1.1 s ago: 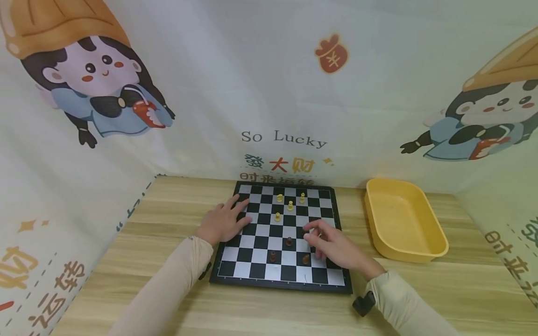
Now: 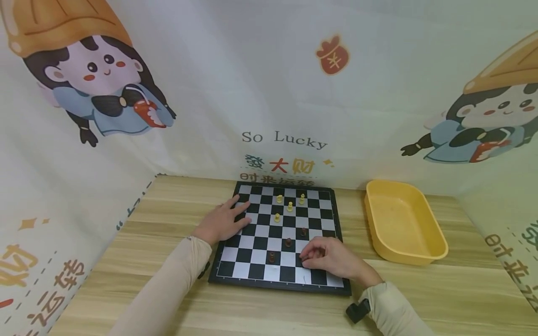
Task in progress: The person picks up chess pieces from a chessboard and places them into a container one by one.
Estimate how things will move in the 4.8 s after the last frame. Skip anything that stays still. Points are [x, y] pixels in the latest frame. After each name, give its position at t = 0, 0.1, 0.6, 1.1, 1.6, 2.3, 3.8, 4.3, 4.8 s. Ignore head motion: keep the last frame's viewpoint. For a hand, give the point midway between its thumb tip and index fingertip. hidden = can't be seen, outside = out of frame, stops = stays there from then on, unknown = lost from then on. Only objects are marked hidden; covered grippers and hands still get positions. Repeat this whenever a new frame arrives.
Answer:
dark brown chess pawn: [305, 259] [305, 258] [305, 256] [309, 248] [313, 240] [328, 225] [372, 197] [381, 191] [383, 192]
right hand: [293, 254] [293, 255] [293, 251] [297, 243] [303, 237] [317, 224] [357, 198] [364, 192] [366, 192]

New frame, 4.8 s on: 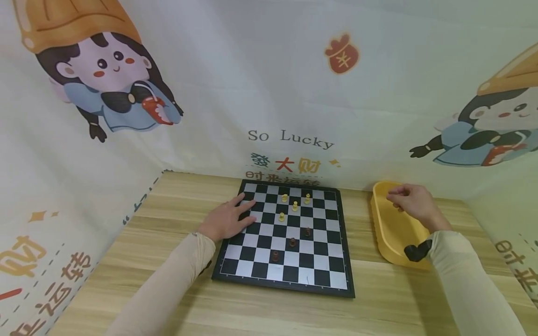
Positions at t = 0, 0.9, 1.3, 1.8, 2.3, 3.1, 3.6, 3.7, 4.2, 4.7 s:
dark brown chess pawn: [390, 194] [390, 209] stops
right hand: [372, 193] [375, 207] [377, 208] [375, 209] [376, 206] [373, 197] [360, 193] [357, 193] [344, 193] [324, 200]

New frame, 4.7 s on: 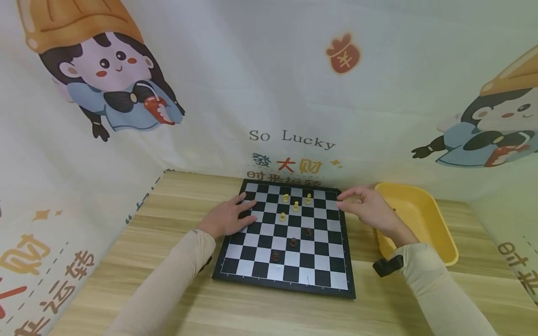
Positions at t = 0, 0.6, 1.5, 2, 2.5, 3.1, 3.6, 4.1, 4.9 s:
dark brown chess pawn: [308, 231] [308, 231] [308, 231] [308, 231] [309, 231] [308, 230] [308, 229] [309, 229] [317, 223]
right hand: [325, 200] [312, 212] [299, 223] [298, 225] [298, 227] [297, 227] [298, 227] [298, 226] [306, 220]

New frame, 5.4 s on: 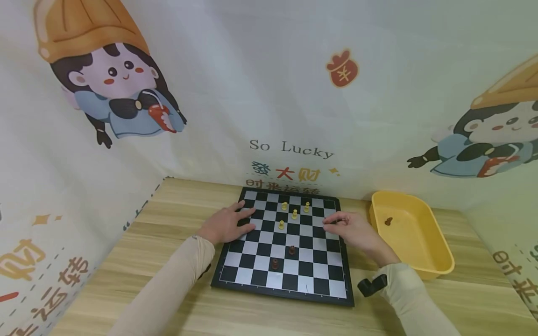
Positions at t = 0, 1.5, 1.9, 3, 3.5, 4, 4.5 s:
dark brown chess pawn: [325, 224] [373, 206] [387, 196] [396, 208] [396, 217] [394, 219] [393, 222]
right hand: [314, 221] [357, 202] [370, 195] [379, 202] [380, 210] stops

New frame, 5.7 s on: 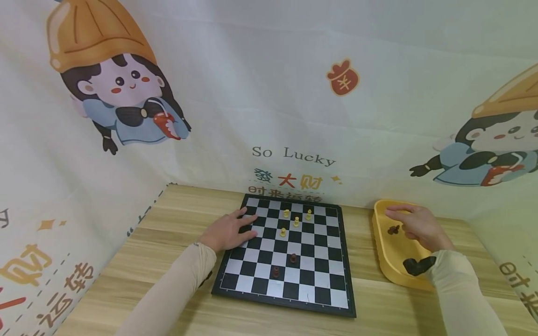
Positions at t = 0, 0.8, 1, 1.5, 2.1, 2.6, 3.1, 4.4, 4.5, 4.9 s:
right hand: [371, 207] [349, 206] [340, 208] [317, 218] [297, 231] [284, 244] [282, 249] stops

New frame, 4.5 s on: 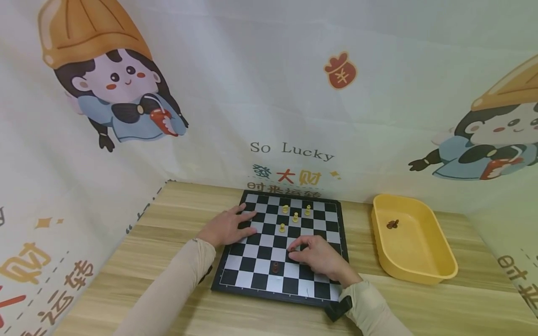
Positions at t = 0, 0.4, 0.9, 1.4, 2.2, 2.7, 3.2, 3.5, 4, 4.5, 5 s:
dark brown chess pawn: [292, 252] [293, 251] [297, 246] [309, 238] [343, 212] [360, 203] [377, 194] [386, 193] [394, 202] [394, 208] [396, 216]
right hand: [281, 247] [282, 247] [287, 242] [299, 235] [327, 211] [343, 202] [360, 194] [368, 193] [375, 200] [375, 206] [380, 210]

